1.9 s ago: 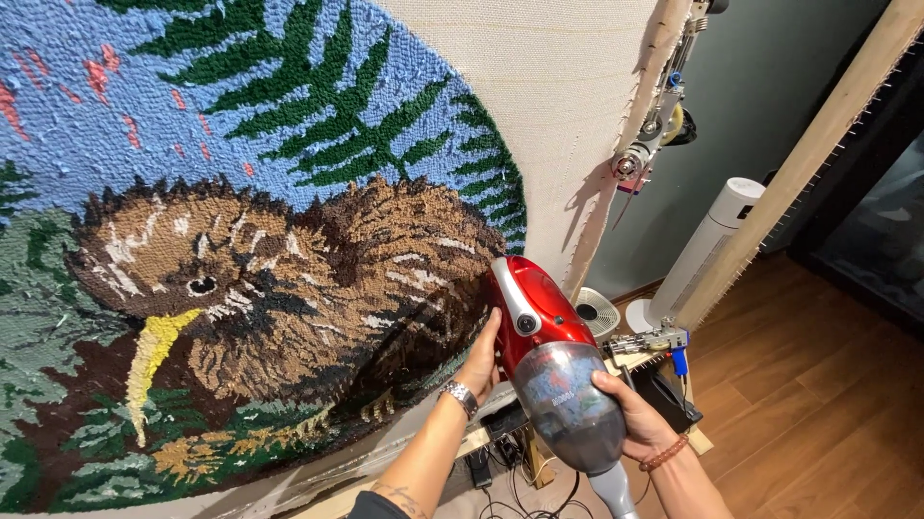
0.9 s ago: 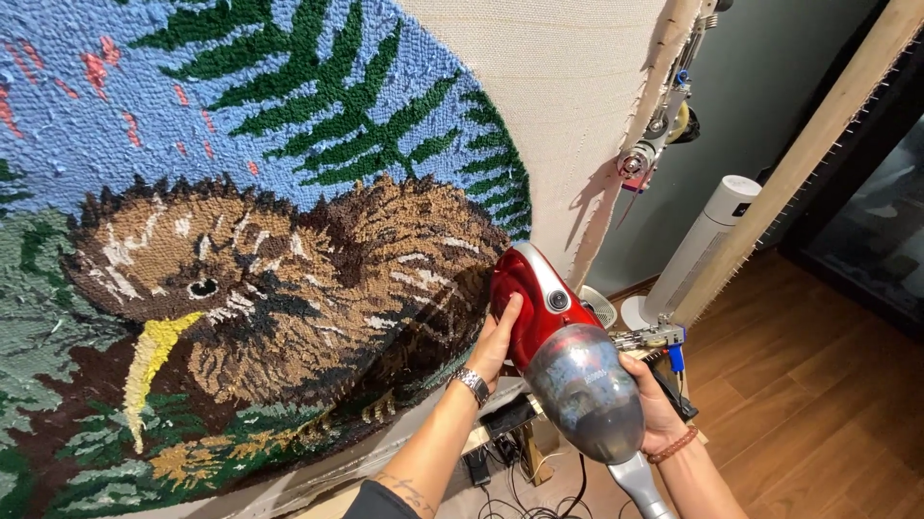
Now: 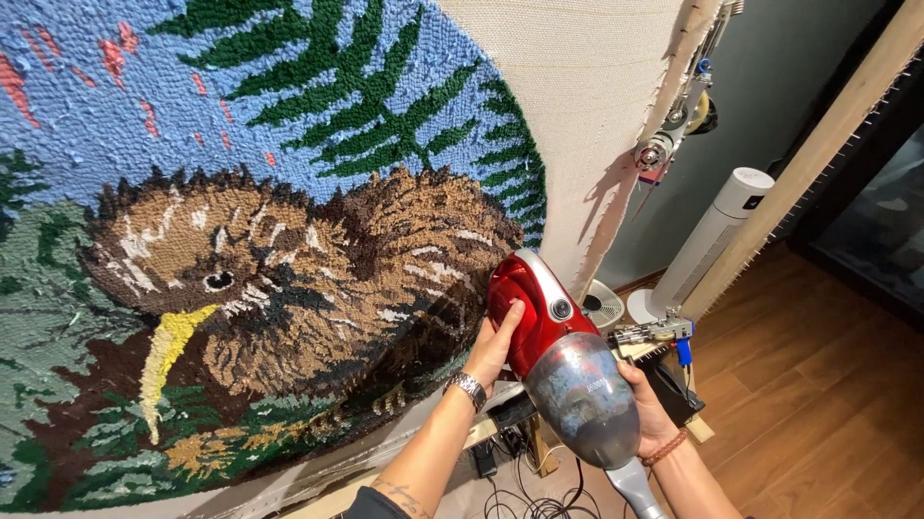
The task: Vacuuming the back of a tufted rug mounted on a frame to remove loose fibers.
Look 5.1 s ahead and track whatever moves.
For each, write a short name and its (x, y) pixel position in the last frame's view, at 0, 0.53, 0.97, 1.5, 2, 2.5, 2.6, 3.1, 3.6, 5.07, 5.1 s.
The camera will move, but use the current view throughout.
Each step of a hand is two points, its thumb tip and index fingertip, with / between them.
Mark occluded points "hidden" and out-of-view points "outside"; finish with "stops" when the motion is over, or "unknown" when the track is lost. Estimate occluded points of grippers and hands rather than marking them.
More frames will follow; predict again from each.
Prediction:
red handheld vacuum cleaner: (566, 355) (540, 361) (518, 367) (495, 376) (474, 387) (481, 383) (493, 380) (545, 364) (503, 364) (461, 387) (465, 387)
left hand: (521, 304)/(519, 304) (491, 315)/(494, 307) (465, 321)/(469, 316) (439, 331)/(443, 324) (413, 344)/(422, 333) (422, 338)/(426, 330) (435, 331)/(442, 320) (497, 311)/(504, 301) (445, 318)/(449, 305) (382, 352)/(383, 333) (388, 351)/(391, 330)
right hand: (616, 364)/(576, 358) (591, 370)/(555, 365) (568, 373)/(538, 370) (546, 383)/(505, 382) (524, 394)/(483, 393) (533, 392)/(492, 387) (545, 390)/(507, 383) (599, 379)/(560, 366) (559, 374)/(522, 370) (518, 394)/(481, 390) (524, 394)/(486, 390)

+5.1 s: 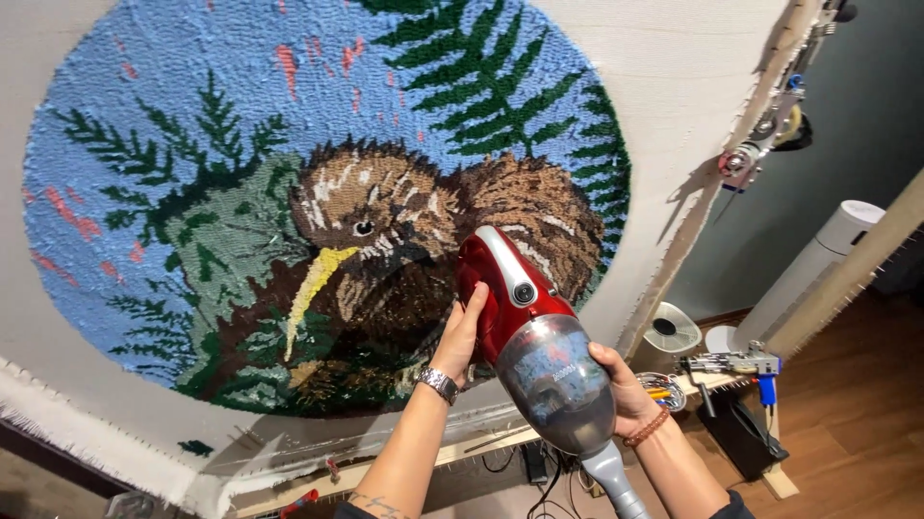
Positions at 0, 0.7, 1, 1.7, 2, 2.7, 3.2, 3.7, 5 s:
red handheld vacuum cleaner: (539, 336) (590, 332) (577, 332) (655, 317) (672, 318) (663, 290) (651, 271) (641, 263) (548, 235)
left hand: (483, 287)/(479, 286) (538, 275)/(559, 277) (521, 277)/(541, 269) (615, 241)/(616, 250) (633, 248)/(636, 260) (618, 220)/(630, 231) (610, 198)/(614, 211) (602, 182)/(615, 199) (474, 157)/(501, 171)
right hand: (590, 349)/(556, 347) (637, 355)/(598, 347) (626, 354)/(589, 343) (708, 333)/(658, 337) (729, 336)/(675, 342) (723, 302)/(670, 312) (707, 285)/(658, 298) (695, 273)/(649, 288) (601, 239)/(567, 259)

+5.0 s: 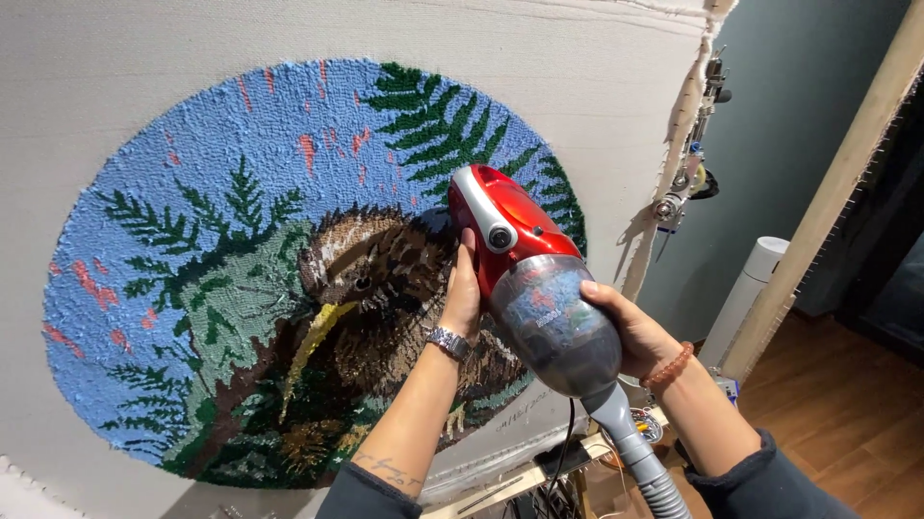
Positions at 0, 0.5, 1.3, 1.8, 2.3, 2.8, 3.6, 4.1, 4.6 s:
red handheld vacuum cleaner: (536, 278) (525, 283) (518, 242) (583, 258) (627, 270) (564, 263) (419, 250) (281, 288) (180, 353)
left hand: (474, 218)/(490, 229) (456, 235)/(486, 239) (439, 178)/(490, 186) (521, 195)/(551, 203) (564, 210)/(581, 211) (489, 201)/(518, 204) (319, 173)/(385, 176) (132, 219)/(246, 206) (2, 308)/(132, 268)
right hand: (580, 277)/(552, 298) (568, 281)/(539, 304) (566, 238)/(532, 268) (642, 260)/(604, 284) (693, 273)/(648, 297) (626, 262)/(581, 290) (465, 251)/(436, 277) (310, 292)/(313, 310) (178, 366)/(220, 364)

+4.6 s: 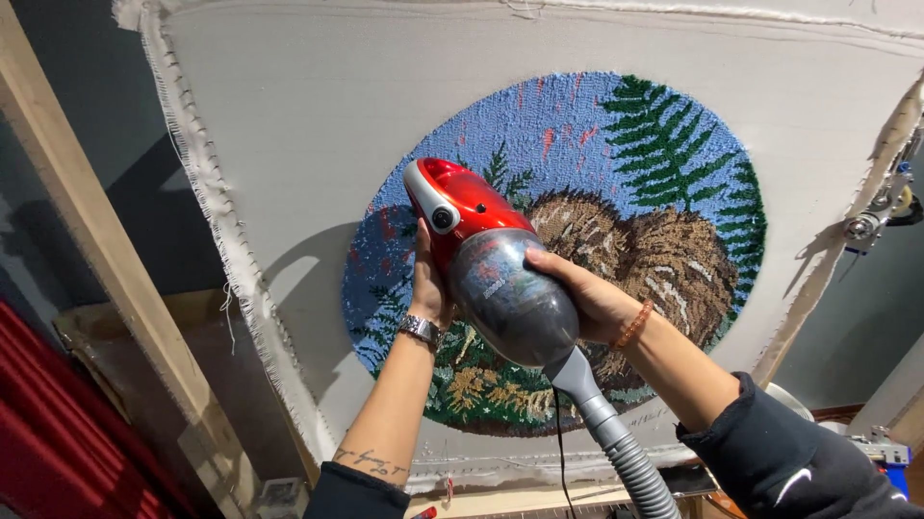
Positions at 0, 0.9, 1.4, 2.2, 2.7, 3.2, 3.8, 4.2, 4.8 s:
red handheld vacuum cleaner: (492, 255) (624, 217) (647, 238) (520, 288) (465, 325) (460, 350) (500, 345) (526, 339) (533, 372)
left hand: (415, 208)/(455, 202) (556, 155)/(597, 165) (578, 180)/(619, 188) (461, 248)/(498, 252) (410, 285)/(450, 285) (406, 313)/(446, 311) (442, 311)/(479, 310) (461, 306)/(497, 307) (473, 344)/(509, 343)
right hand: (522, 251)/(504, 271) (674, 213)/(633, 237) (694, 230)/(653, 257) (550, 280)/(529, 309) (488, 315)/(476, 340) (480, 341)/(476, 360) (521, 341)/(512, 354) (552, 334)/(537, 352) (558, 367)/(548, 389)

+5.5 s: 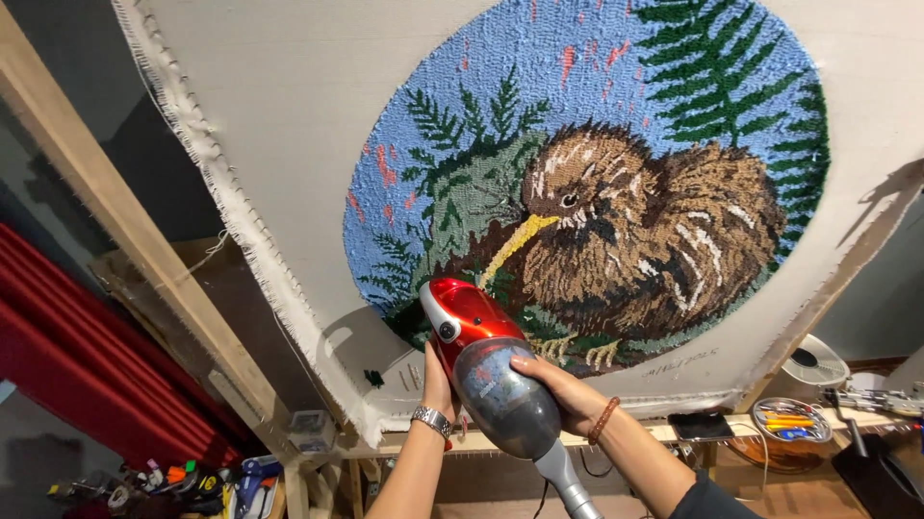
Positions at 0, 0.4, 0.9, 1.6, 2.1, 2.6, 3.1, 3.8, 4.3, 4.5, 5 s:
red handheld vacuum cleaner: (489, 359) (459, 375) (449, 386) (503, 374) (555, 369) (559, 378) (518, 387) (454, 403) (472, 418) (482, 426) (496, 429)
left hand: (427, 336)/(459, 326) (398, 350)/(431, 351) (400, 359)/(429, 358) (457, 335)/(488, 334) (509, 326)/(540, 328) (515, 335)/(540, 342) (474, 351)/(501, 354) (406, 382)/(433, 383) (422, 397)/(448, 401) (430, 399)/(460, 396) (442, 401)/(476, 398)
right hand: (512, 362)/(500, 359) (473, 381)/(466, 369) (459, 398)/(458, 373) (521, 383)/(524, 353) (573, 381)/(582, 349) (574, 390)/(580, 360) (531, 396)/(533, 368) (464, 414)/(466, 382) (480, 426)/(488, 395) (490, 433)/(496, 401) (507, 437)/(511, 410)

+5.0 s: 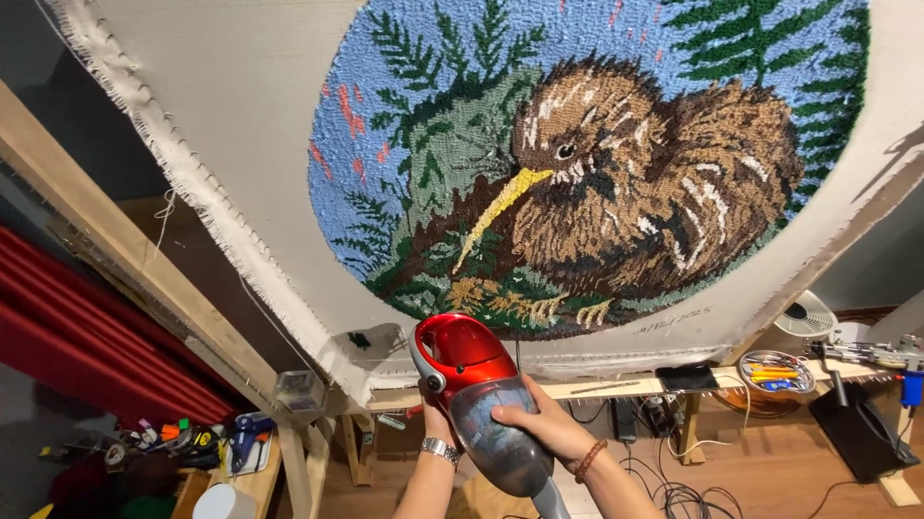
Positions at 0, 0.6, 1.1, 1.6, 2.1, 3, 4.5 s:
red handheld vacuum cleaner: (484, 395) (556, 384) (543, 393) (502, 399) (544, 400) (610, 408) (675, 394)
left hand: (428, 366)/(464, 361) (500, 350)/(532, 350) (480, 359)/(516, 364) (441, 369)/(478, 371) (481, 365)/(522, 367) (544, 376)/(582, 378) (612, 348)/(649, 359)
right hand: (494, 409)/(500, 377) (577, 396)/(577, 365) (564, 404)/(562, 374) (518, 410)/(518, 380) (560, 408)/(558, 383) (633, 414)/(627, 396) (706, 400)/(695, 382)

